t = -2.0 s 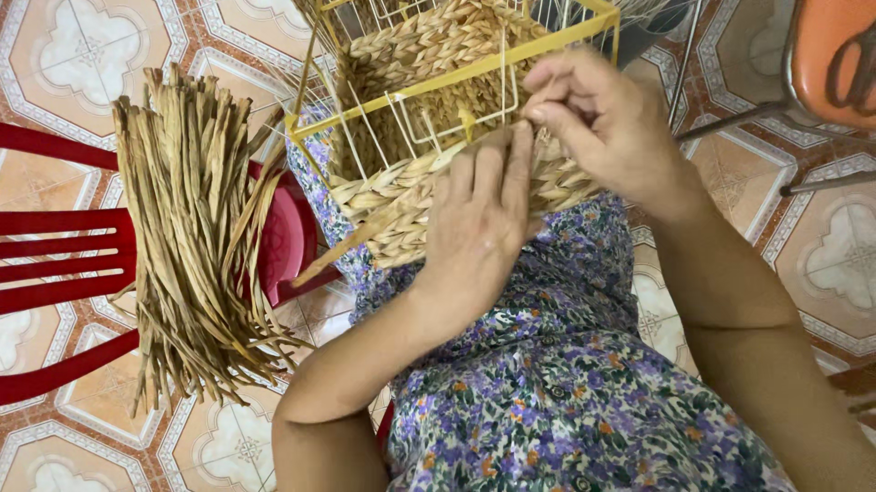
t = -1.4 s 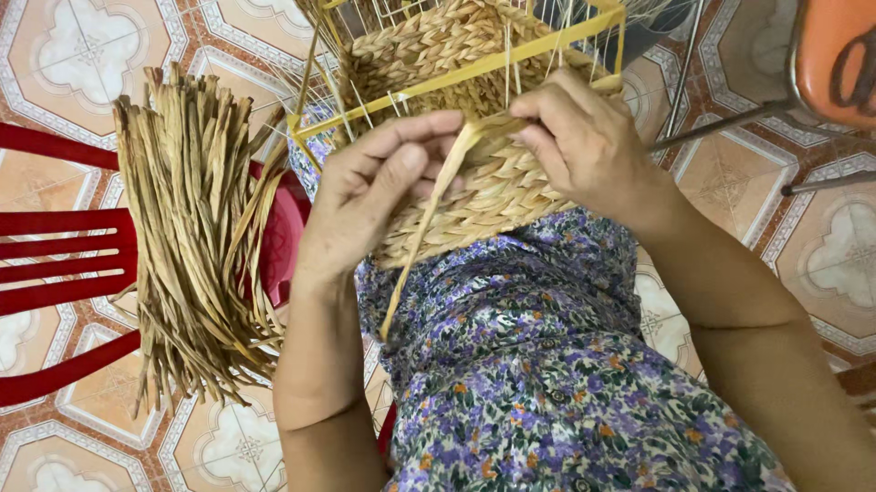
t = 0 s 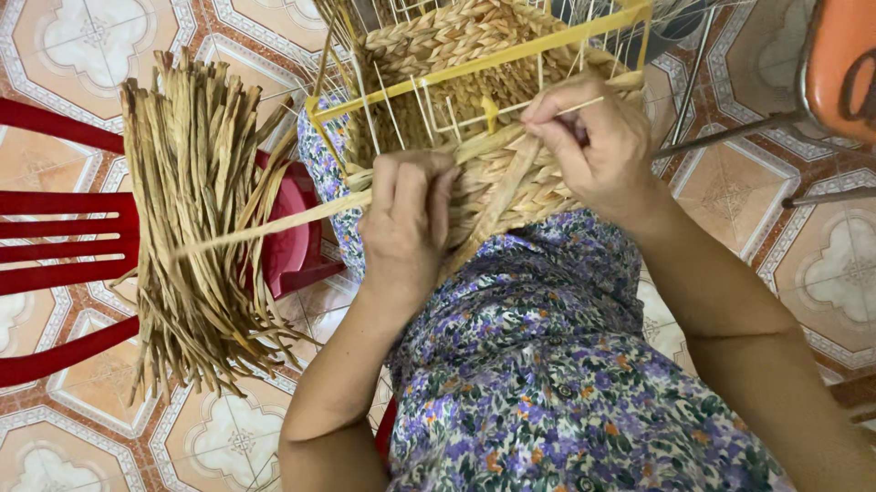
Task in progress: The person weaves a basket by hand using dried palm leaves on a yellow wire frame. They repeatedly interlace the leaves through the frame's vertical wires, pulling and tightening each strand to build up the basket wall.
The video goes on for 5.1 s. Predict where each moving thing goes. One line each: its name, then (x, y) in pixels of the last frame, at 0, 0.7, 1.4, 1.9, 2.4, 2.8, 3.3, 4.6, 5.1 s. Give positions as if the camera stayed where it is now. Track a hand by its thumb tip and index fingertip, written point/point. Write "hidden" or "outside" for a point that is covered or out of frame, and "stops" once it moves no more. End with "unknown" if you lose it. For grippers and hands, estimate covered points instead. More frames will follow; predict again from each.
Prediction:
woven basket on yellow wire frame: (472, 116) (475, 118) (484, 112) (493, 115) (505, 108) (506, 94) (495, 89) (497, 95) (503, 105)
brownish dried leaf strand: (500, 202) (493, 228) (486, 254) (469, 294) (533, 286) (518, 274) (504, 219) hidden (461, 177)
pale dried leaf strand: (315, 215) hidden hidden (509, 206) (463, 309) (474, 225) stops
left hand: (447, 169)/(441, 158) (468, 196)/(465, 183) (506, 235)/(495, 195) (512, 184)/(510, 156) (532, 149)/(531, 121) (535, 140)/(535, 108) (542, 153)/(535, 107) (492, 152)/(464, 126) (401, 219)/(409, 219)
right hand: (531, 114)/(542, 112) (523, 173)/(515, 143) (526, 124)/(536, 120) (533, 128)/(544, 115) (554, 116)/(554, 101) (533, 105)/(537, 111) (529, 96)/(533, 100) (519, 81)/(501, 97) (515, 97)/(496, 101)

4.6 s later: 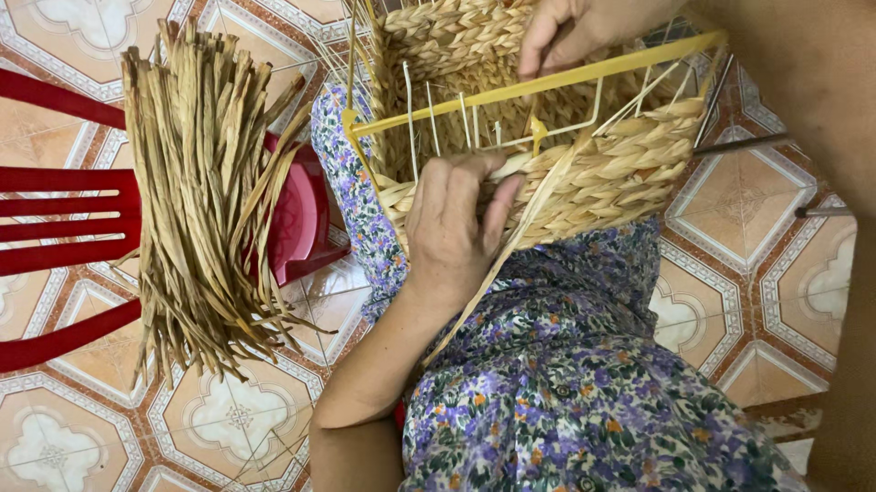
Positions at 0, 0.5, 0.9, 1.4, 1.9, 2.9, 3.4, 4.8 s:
brownish dried leaf strand: hidden (489, 214) (445, 260) (397, 311) (384, 303) hidden hidden (480, 274)
pale dried leaf strand: (504, 257) (504, 257) (504, 257) (500, 295) (494, 286) (427, 242) (395, 297) hidden
left hand: (518, 182)/(493, 159) (429, 259)/(435, 255) (335, 305)/(340, 276) (477, 259)/(482, 222) (437, 255)/(458, 226) (451, 169)/(468, 187) (523, 191)/(522, 176) (469, 163)/(464, 164)
right hand: (544, 100)/(523, 114) (539, 118)/(518, 119) (576, 34)/(577, 16) (571, 157)/(575, 156) (625, 110)/(632, 94) (512, 158)/(518, 145) (518, 121)/(517, 121) (516, 124)/(502, 130)

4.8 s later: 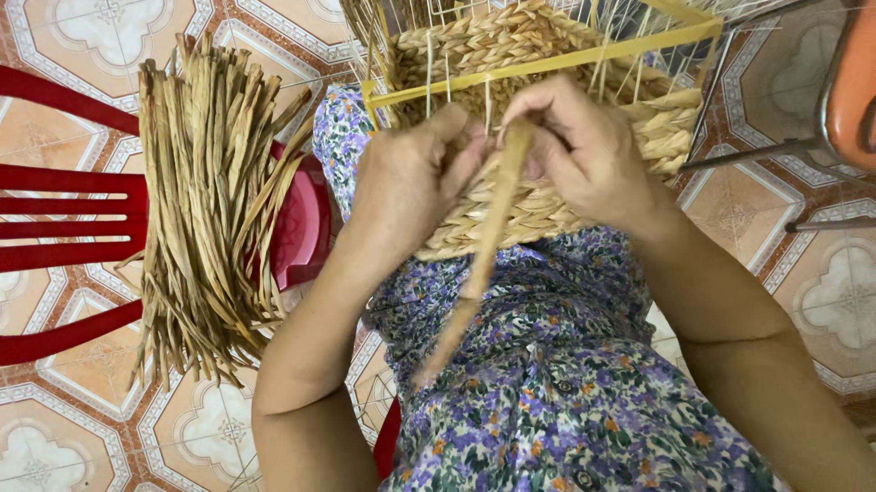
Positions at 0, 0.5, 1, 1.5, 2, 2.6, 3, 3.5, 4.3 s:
brownish dried leaf strand: (486, 253) (331, 197) (342, 204) (275, 170) (446, 181) (430, 171) (321, 116) (310, 191) (295, 187)
pale dried leaf strand: hidden (440, 235) (465, 174) (220, 91) (241, 217) (226, 256) (215, 285) hidden hidden
left hand: (481, 148)/(476, 149) (415, 183)/(403, 176) (444, 210)/(444, 149) (452, 171)/(432, 155) (425, 177)/(415, 161) (415, 199)/(414, 153) (421, 159)/(406, 157) (419, 189)/(413, 162) (411, 220)/(391, 137)
right hand: (527, 112)/(514, 117) (489, 137)/(490, 138) (503, 134)/(495, 122) (475, 130)/(478, 126) (456, 137)/(444, 135) (455, 152)/(452, 138) (445, 133)/(451, 132) (437, 135)/(433, 136) (430, 123)/(438, 116)

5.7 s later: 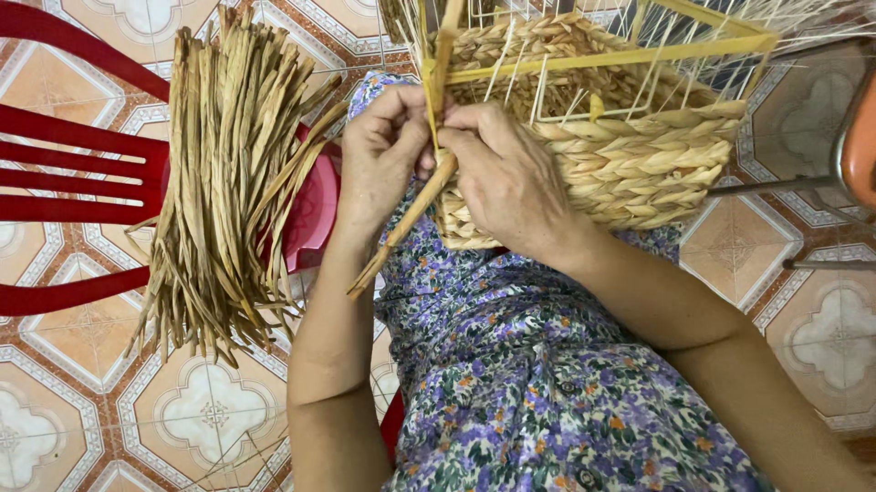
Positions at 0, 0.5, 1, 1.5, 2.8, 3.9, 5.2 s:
woven basket on yellow wire frame: (586, 120) (580, 120) (584, 122) (581, 123) (549, 106) (544, 115) (518, 119)
brownish dried leaf strand: (404, 225) (404, 221) (404, 221) (440, 173) (665, 79) (646, 129) hidden
pale dried leaf strand: (445, 48) (418, 148) (318, 143) (306, 140) (570, 179) (570, 179) hidden
left hand: (423, 114)/(437, 104) (373, 131)/(374, 115) (158, 188)/(139, 189) (450, 201)/(421, 117) (347, 68)/(333, 45) (442, 131)/(423, 103) (639, 163)/(655, 110)
right hand: (465, 157)/(451, 135) (609, 134)/(597, 127) (522, 126)/(529, 116) (464, 141)/(464, 117) (770, 87)/(821, 88) (687, 133)/(697, 119) (690, 104)/(692, 93)

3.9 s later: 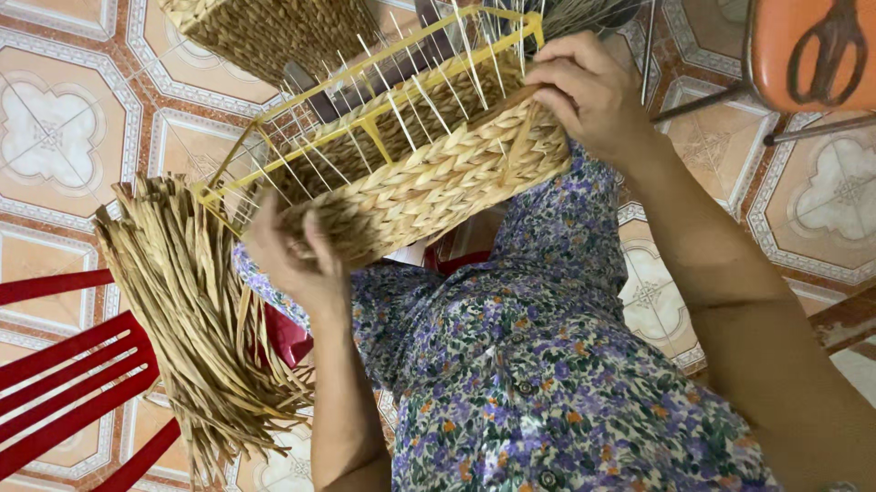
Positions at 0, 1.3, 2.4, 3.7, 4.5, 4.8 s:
woven basket on yellow wire frame: (397, 150) (380, 163) (382, 161) (389, 163) (380, 179) (410, 159)
brownish dried leaf strand: (506, 104) hidden (378, 150) hidden hidden hidden
pale dried leaf strand: (517, 148) hidden (484, 134) (503, 213) (483, 178) (483, 178)
left hand: (320, 210)/(289, 197) (508, 146)/(494, 92) (464, 123)/(453, 125) (483, 122)/(469, 112) (222, 261)/(213, 250) (185, 325)/(179, 331)
right hand: (538, 94)/(537, 80) (526, 68)/(520, 57) (500, 90)/(490, 93) (483, 90)/(478, 102) (555, 62)/(555, 54) (557, 76)/(559, 75)

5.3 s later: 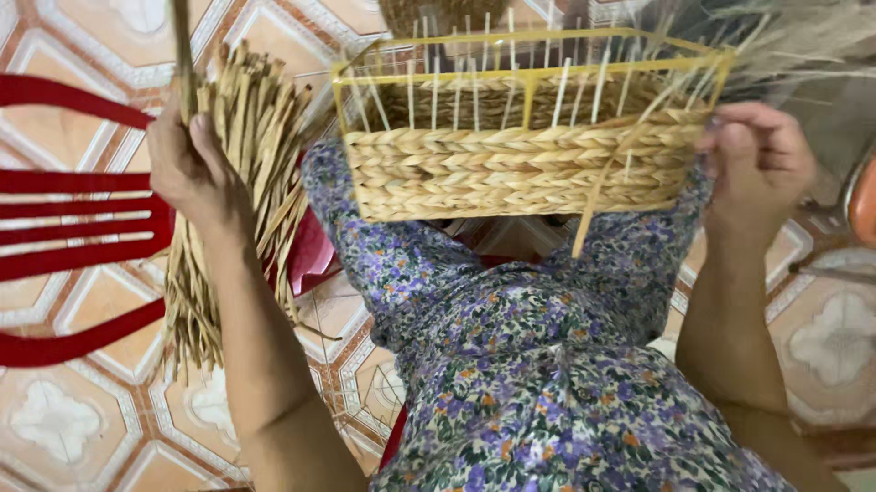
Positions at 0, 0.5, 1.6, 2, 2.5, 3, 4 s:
woven basket on yellow wire frame: (527, 134) (561, 103) (530, 110) (531, 113) (534, 115) (528, 119) (519, 131)
pale dried leaf strand: (597, 189) (597, 189) (587, 189) (587, 206) (592, 141) (598, 67) (517, 115)
long pale dried leaf strand: (183, 68) (421, 180) (473, 176) (469, 183) (566, 143) (550, 173) (519, 236)
left hand: (205, 119)/(203, 100) (566, 199)/(582, 147) (639, 110)/(636, 105) (637, 111)/(631, 97) (582, 119)/(587, 109) (599, 111)/(597, 100) (394, 138)/(394, 120)
right hand: (727, 129)/(724, 125) (615, 184)/(623, 173) (655, 118)/(664, 125) (652, 109)/(660, 112) (664, 77)/(659, 80) (634, 86)/(635, 92) (657, 100)/(662, 84)

